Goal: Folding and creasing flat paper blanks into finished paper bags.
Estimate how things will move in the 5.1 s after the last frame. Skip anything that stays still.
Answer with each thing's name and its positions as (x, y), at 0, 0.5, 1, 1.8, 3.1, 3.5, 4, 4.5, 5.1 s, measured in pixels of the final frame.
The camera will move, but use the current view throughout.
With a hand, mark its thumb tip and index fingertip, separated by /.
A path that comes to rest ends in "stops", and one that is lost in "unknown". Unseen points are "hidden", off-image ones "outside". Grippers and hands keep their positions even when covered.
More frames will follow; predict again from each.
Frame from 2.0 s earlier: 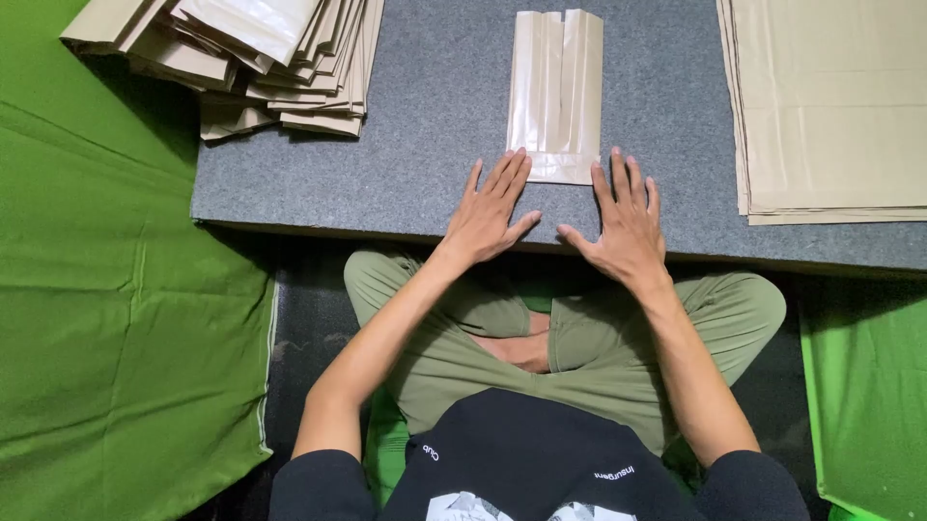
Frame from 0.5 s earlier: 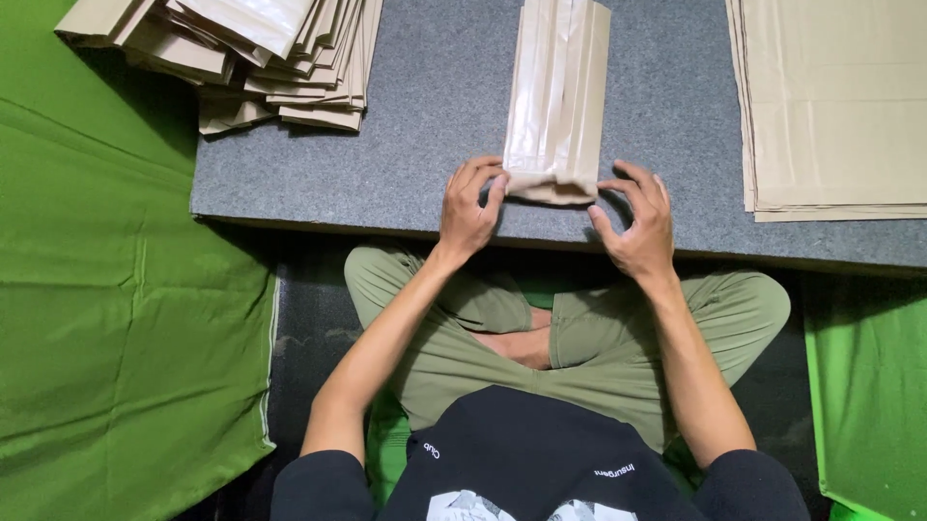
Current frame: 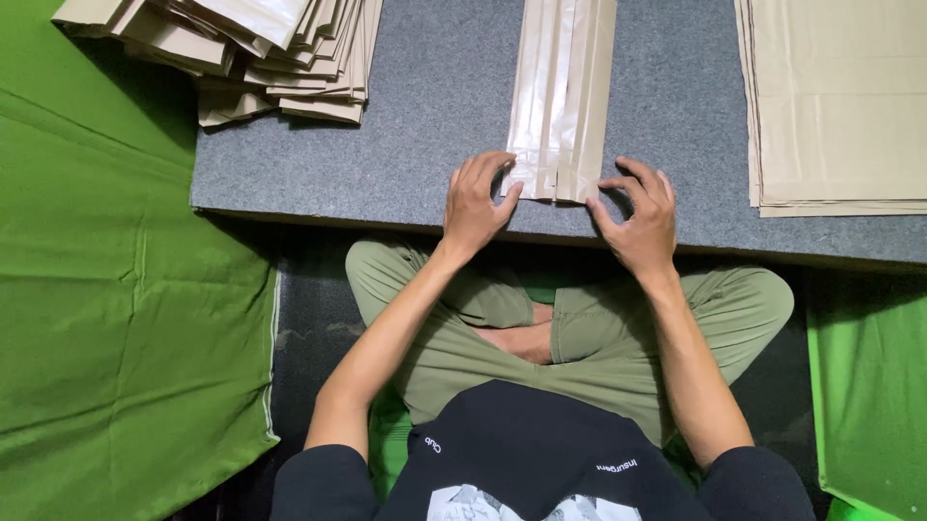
brown glossy paper bag blank: (562, 90) (563, 92) (561, 91) (571, 96) (593, 91) (591, 91) stops
left hand: (522, 183)/(515, 165) (525, 186)/(517, 162) (532, 185)/(508, 138) (577, 199)/(564, 133) (579, 183)/(570, 125) (579, 181)/(569, 122) (577, 180)/(570, 122) (591, 201)/(577, 120) (589, 204)/(565, 121)
right hand: (588, 201)/(602, 187) (564, 206)/(599, 161) (616, 172)/(617, 170) (628, 173)/(629, 170) (585, 161)/(595, 171) (584, 163)/(591, 175) (596, 158)/(592, 179) (611, 166)/(624, 141) (579, 111)/(615, 67)

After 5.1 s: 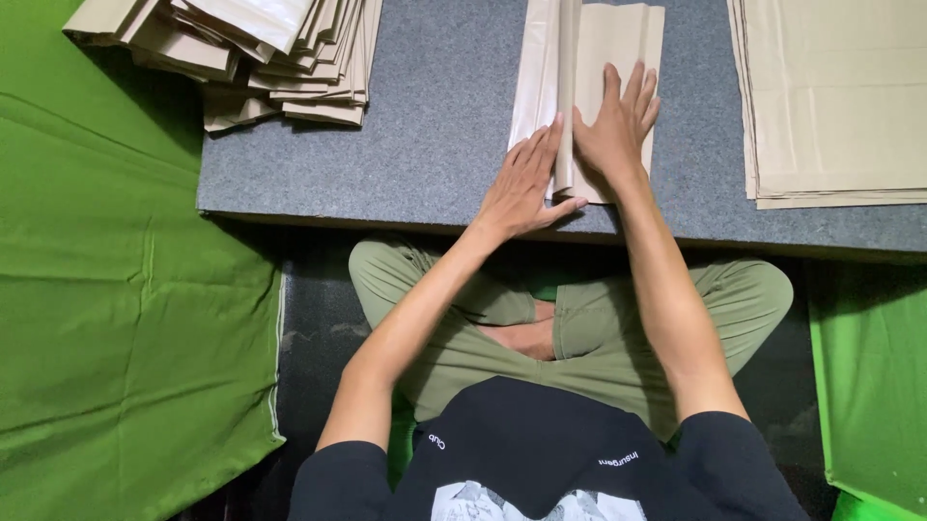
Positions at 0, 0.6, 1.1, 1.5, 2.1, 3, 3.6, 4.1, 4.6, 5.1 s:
brown glossy paper bag blank: (584, 98) (586, 97) (587, 96) (584, 96) (590, 98) (588, 98) (605, 91) stops
left hand: (586, 203)/(560, 122) (583, 203)/(568, 127) (591, 211)/(594, 147) (593, 216)/(601, 151) (586, 207)/(588, 159) (578, 200)/(588, 175) (570, 177)/(556, 129) (549, 165)/(557, 128) (551, 138)/(545, 97) (552, 74)/(536, 31)
right hand: (575, 112)/(609, 68) (624, 119)/(662, 77) (629, 116)/(654, 101) (639, 127)/(651, 114) (647, 140)/(656, 79) (646, 125)/(662, 81) (671, 105)/(683, 47) (579, 146)/(612, 99) (557, 166)/(610, 99) (557, 168)/(609, 99)

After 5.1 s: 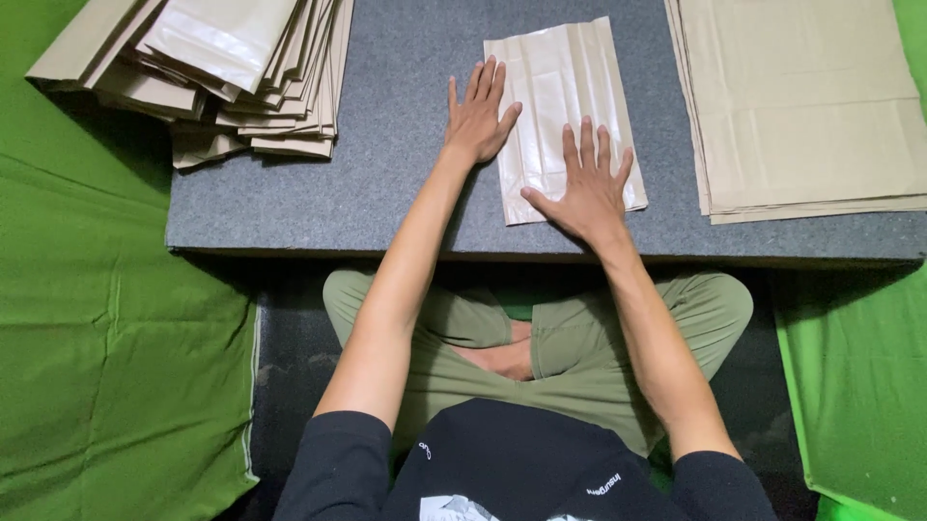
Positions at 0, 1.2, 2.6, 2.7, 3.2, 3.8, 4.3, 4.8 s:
left hand: (516, 105)/(498, 65) (508, 87)/(484, 49) (507, 88)/(482, 50) (507, 88)/(483, 48) (565, 106)/(569, 60) (587, 165)/(596, 129) (587, 163)/(596, 128) (585, 164)/(591, 138)
right hand: (525, 195)/(570, 128) (560, 220)/(634, 172) (579, 217)/(597, 195) (582, 216)/(599, 195) (585, 216)/(603, 196) (589, 215)/(608, 193) (601, 206)/(624, 185) (606, 207)/(624, 184)

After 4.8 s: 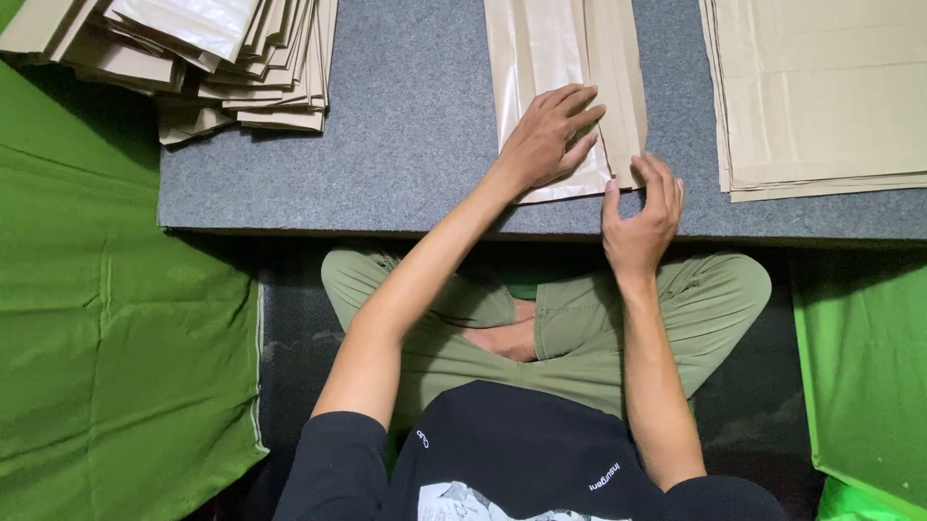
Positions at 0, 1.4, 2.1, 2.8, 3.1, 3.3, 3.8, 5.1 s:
left hand: (593, 137)/(601, 108) (588, 130)/(596, 91) (583, 129)/(588, 90) (580, 132)/(586, 90) (581, 134)/(585, 99) (581, 133)/(585, 96) (583, 137)/(586, 109) (585, 131)/(590, 95)
right hand: (614, 186)/(634, 161) (628, 91)/(620, 83) (617, 126)/(613, 109) (630, 151)/(641, 122) (636, 146)/(633, 124) (622, 140)/(624, 133) (627, 138)/(630, 113) (599, 162)/(604, 121)

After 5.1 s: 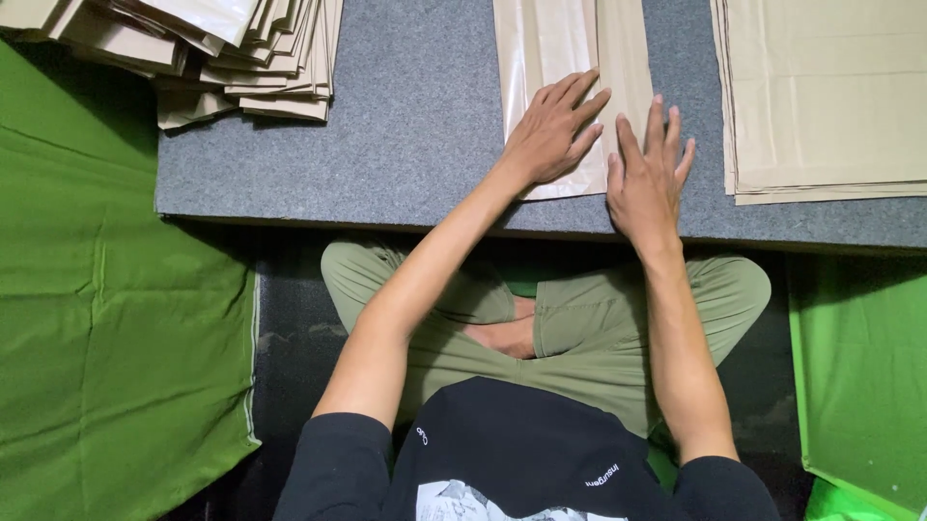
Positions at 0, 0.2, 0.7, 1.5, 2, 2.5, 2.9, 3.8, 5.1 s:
brown glossy paper bag blank: (575, 84) (576, 82) (578, 82) (583, 83) (608, 76) (609, 74) (589, 80) (581, 79) (592, 78)
left hand: (601, 126)/(607, 90) (600, 121)/(607, 80) (623, 86)/(606, 37) (539, 73)/(485, 46) (563, 81)/(550, 32) (589, 135)/(593, 86) (536, 145)/(537, 74) (543, 201)/(543, 151) (521, 147)/(528, 144)
right hand: (613, 159)/(621, 117) (612, 177)/(612, 132) (608, 180)/(615, 135) (610, 177)/(619, 130) (611, 178)/(620, 132) (614, 180)/(620, 131) (620, 171)/(633, 129) (626, 172)/(625, 144) (628, 157)/(614, 134)

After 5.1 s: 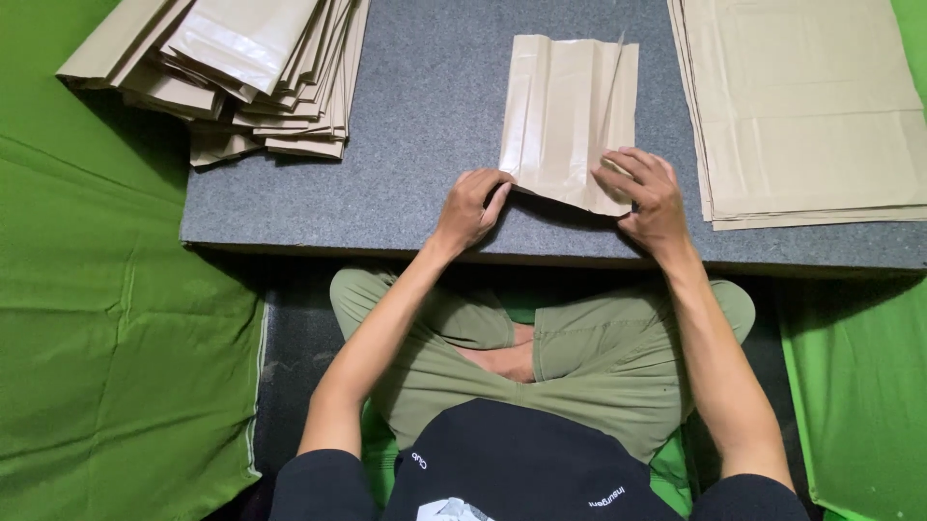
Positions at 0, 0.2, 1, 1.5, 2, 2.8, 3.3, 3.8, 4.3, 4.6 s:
brown glossy paper bag blank: (569, 123) (571, 124) (575, 110) stops
left hand: (509, 184)/(515, 182) (511, 196)/(519, 184) (508, 165)/(511, 160) (508, 153)/(514, 137) (511, 155)/(516, 141) (508, 156)/(510, 149) (510, 159)/(509, 154) (508, 160)/(507, 154) (510, 159)/(509, 153) (547, 180)/(546, 147)
right hand: (609, 191)/(594, 171) (605, 185)/(593, 180) (612, 174)/(608, 176) (613, 164)/(616, 172) (612, 169)/(621, 154) (615, 172)/(605, 163) (621, 172)/(608, 163) (509, 214)/(541, 165) (549, 204)/(592, 164) (547, 206)/(591, 166)

